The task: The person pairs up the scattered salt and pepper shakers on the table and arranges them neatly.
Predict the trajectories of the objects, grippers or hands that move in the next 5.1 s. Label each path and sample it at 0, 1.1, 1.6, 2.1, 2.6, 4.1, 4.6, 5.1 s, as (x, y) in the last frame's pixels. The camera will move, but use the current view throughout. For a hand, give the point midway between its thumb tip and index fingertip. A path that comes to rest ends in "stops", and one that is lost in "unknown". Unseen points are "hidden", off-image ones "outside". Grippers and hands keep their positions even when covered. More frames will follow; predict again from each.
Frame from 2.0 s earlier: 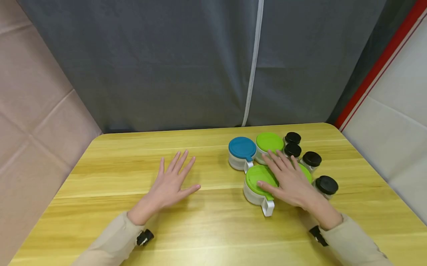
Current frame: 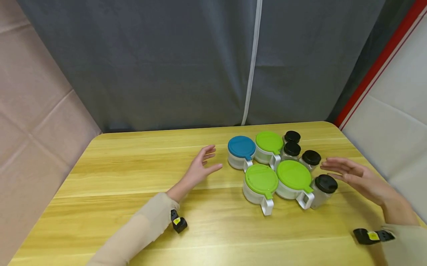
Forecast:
blue-lidded seasoning pot: (241, 151) (241, 151) (241, 152) (241, 151) (240, 152) (194, 158) (180, 154) (170, 149)
black-capped glass shaker: (322, 191) (322, 191) (322, 189) (322, 190) (322, 190) (345, 176) (352, 154) (342, 133)
left hand: (217, 155) (234, 148) (238, 146) (240, 147) (239, 147) (191, 153) (176, 148) (164, 142)
right hand: (337, 168) (328, 181) (326, 184) (325, 185) (325, 185) (354, 165) (363, 143) (353, 120)

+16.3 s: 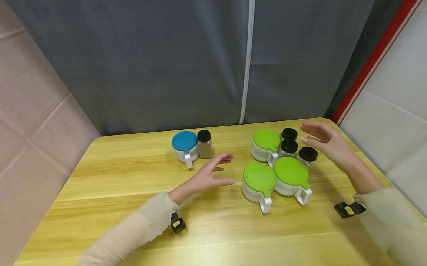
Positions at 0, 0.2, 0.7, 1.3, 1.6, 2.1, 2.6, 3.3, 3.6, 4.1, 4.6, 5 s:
green-lidded seasoning pot: (258, 183) (258, 183) (258, 183) (258, 183) (258, 183) (259, 182) (259, 183) (256, 184) (254, 184) (244, 184) (234, 184) (224, 182)
black-capped glass shaker: (306, 158) (306, 158) (306, 158) (306, 158) (306, 157) (306, 158) (306, 157) (307, 158) (310, 157) (317, 159) (323, 156) (327, 154)

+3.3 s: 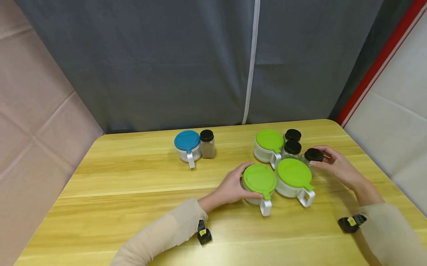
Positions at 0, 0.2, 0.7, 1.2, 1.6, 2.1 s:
green-lidded seasoning pot: (258, 185) (256, 185) (246, 185) (236, 184) (226, 183) (218, 181)
black-capped glass shaker: (311, 160) (313, 159) (320, 161) (327, 158) (331, 156) (322, 158)
left hand: (260, 180) (257, 180) (246, 181) (235, 180) (225, 178) (217, 177)
right hand: (314, 156) (317, 155) (325, 154) (334, 149) (338, 147) (329, 146)

